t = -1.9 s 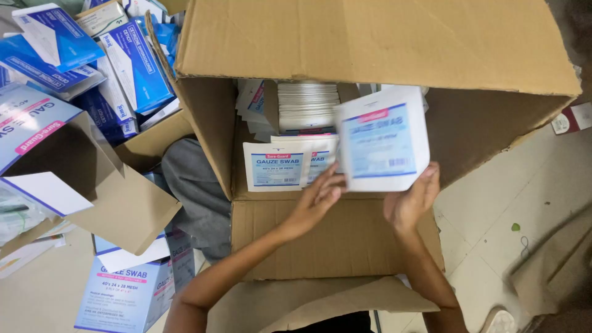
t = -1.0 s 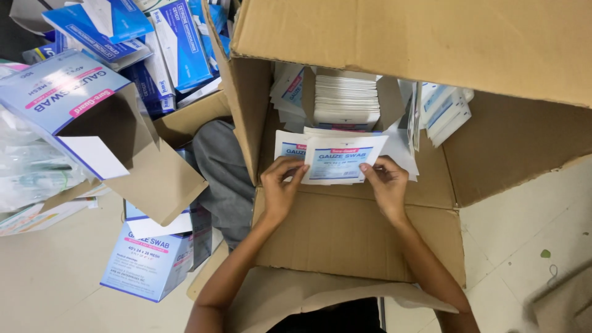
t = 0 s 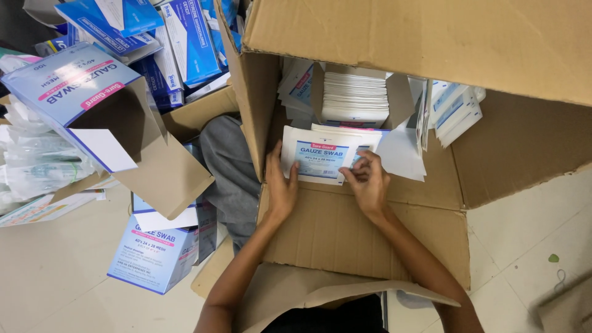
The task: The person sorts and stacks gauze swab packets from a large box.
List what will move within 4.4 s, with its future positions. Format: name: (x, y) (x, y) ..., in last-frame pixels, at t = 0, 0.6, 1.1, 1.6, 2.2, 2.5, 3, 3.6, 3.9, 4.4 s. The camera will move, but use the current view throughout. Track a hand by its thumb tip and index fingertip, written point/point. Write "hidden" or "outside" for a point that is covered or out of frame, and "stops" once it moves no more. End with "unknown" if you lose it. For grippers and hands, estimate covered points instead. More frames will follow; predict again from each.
white and blue gauze swab packet: hidden hidden (438, 110) (447, 128) (378, 149) (412, 182) (383, 191) (333, 170) (327, 164) (326, 162)
left hand: (296, 162)/(279, 141) (339, 193)/(343, 186) (373, 236)/(373, 231) (370, 188)/(367, 158) (334, 176)/(334, 166) (381, 237)/(383, 217) (396, 255)/(385, 202) (314, 166)/(302, 148) (309, 161)/(296, 136) (304, 160)/(279, 134)
right hand: (343, 169)/(361, 150) (458, 111)/(459, 105) (425, 124)/(422, 128) (461, 163)/(452, 162) (401, 185)/(418, 158) (419, 195)/(397, 173) (394, 209)/(383, 167) (357, 174)/(359, 169) (351, 171)/(364, 151) (350, 168)/(369, 145)

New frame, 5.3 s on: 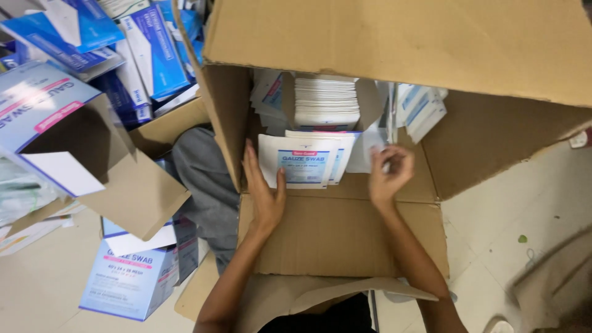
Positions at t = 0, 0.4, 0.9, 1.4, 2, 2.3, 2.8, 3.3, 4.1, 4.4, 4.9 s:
white and blue gauze swab packet: hidden (390, 114) (401, 132) (333, 155) (337, 171) (331, 196) (336, 175) (313, 164) (310, 165) (308, 166) (304, 166)
left hand: (281, 168)/(252, 144) (345, 219)/(351, 205) (351, 203)/(352, 178) (307, 178)/(313, 177) (300, 183)/(299, 175) (298, 189)/(302, 189) (296, 180)/(290, 173) (284, 177)/(276, 169) (284, 171)/(252, 144) (284, 172)/(251, 144) (333, 200)/(329, 179)
right hand: (378, 148)/(387, 145) (388, 111)/(394, 104) (433, 160)/(418, 164) (383, 181)/(367, 168) (363, 184)/(369, 170) (365, 175)/(372, 183) (348, 185)/(350, 177) (328, 180)/(334, 171) (324, 181)/(345, 158) (327, 180)/(349, 158) (394, 108)/(406, 102)

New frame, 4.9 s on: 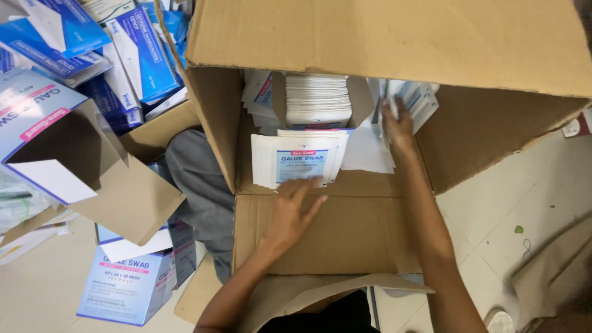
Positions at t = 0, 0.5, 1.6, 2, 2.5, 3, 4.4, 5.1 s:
white and blue gauze swab packet: (389, 106) (399, 112) (318, 156) (324, 158) (353, 162) (350, 167) (304, 165) (303, 165)
left hand: (324, 198)/(319, 177) (347, 218)/(346, 194) (284, 172)/(283, 156) (301, 191)/(294, 165) (358, 236)/(360, 205) (355, 240)/(347, 195) (279, 175)/(274, 169) (324, 199)/(326, 192)
right hand: (385, 102)/(397, 95) (429, 136)/(410, 130) (355, 176)/(359, 157) (346, 174)/(356, 146) (347, 160)/(308, 170) (337, 175)/(320, 162) (329, 172)/(340, 156) (384, 107)/(398, 96)

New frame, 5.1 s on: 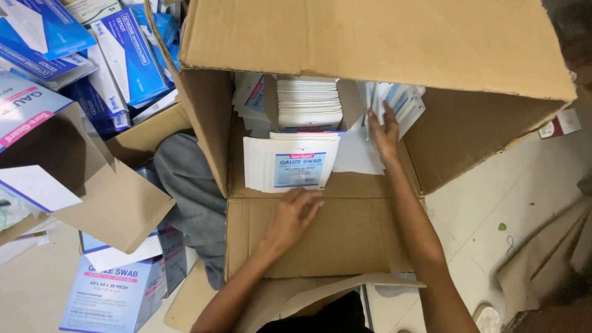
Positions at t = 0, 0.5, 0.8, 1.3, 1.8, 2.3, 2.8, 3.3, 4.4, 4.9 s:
white and blue gauze swab packet: (377, 107) (395, 116) (355, 136) (323, 157) (321, 158) (321, 181) (331, 190) (305, 174) (302, 171) (304, 169)
left hand: (317, 201)/(319, 193) (333, 218)/(333, 203) (328, 196)/(321, 164) (293, 181)/(295, 179) (290, 180)/(290, 175) (267, 173)/(295, 169) (296, 194)/(298, 192) (276, 183)/(277, 177) (314, 218)/(309, 199) (309, 208)/(305, 186)
right hand: (373, 111)/(387, 100) (421, 137)/(407, 131) (407, 162)/(387, 150) (348, 181)/(346, 171) (344, 181)/(345, 170) (335, 194)/(329, 180) (338, 190)/(308, 194) (342, 188)/(332, 183) (311, 173)/(322, 159) (311, 171)/(338, 147)

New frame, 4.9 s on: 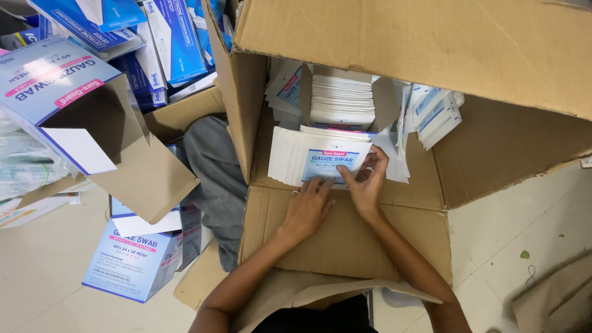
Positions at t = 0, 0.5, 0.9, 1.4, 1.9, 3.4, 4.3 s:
white and blue gauze swab packet: hidden hidden (404, 114) (429, 117) (423, 136) (333, 158) (361, 167)
left hand: (332, 203)/(330, 181) (331, 198)/(332, 177) (332, 200)/(333, 178) (338, 200)/(338, 179) (352, 209)/(356, 187) (313, 191)/(312, 176) (318, 189)/(313, 174)
right hand: (339, 167)/(369, 146) (402, 135)/(420, 129) (401, 119)/(408, 111) (449, 122)/(434, 118) (484, 176)/(465, 149) (352, 203)/(372, 170) (380, 186)/(360, 178)

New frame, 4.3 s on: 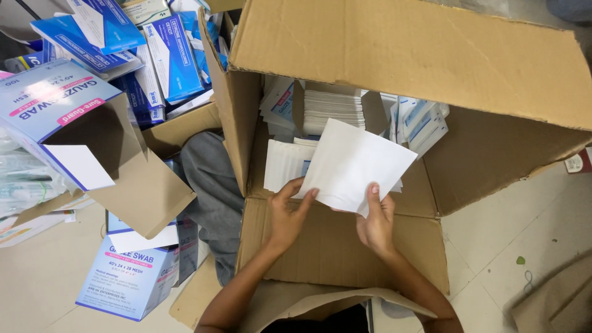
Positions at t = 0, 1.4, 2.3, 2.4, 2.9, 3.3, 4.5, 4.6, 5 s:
white and blue gauze swab packet: (356, 168) (329, 170) (322, 171) stops
white and blue gauze swab packet: hidden hidden (401, 119) (401, 120) (435, 124) (353, 165) (369, 183) (368, 184) (363, 186)
left hand: (316, 191)/(311, 176) (338, 209)/(338, 196) (333, 205)/(334, 193) (333, 206)/(334, 192) (346, 212)/(349, 197) (340, 204)/(336, 183) (364, 244)/(370, 216) (364, 243)/(369, 215) (368, 245)/(361, 200)
right hand: (375, 186)/(355, 180) (350, 175)/(363, 158) (397, 131)/(407, 122) (399, 132)/(405, 127) (473, 153)/(467, 153) (398, 180)/(394, 176) (362, 183)/(326, 189) (358, 185)/(324, 190) (366, 184)/(330, 177)

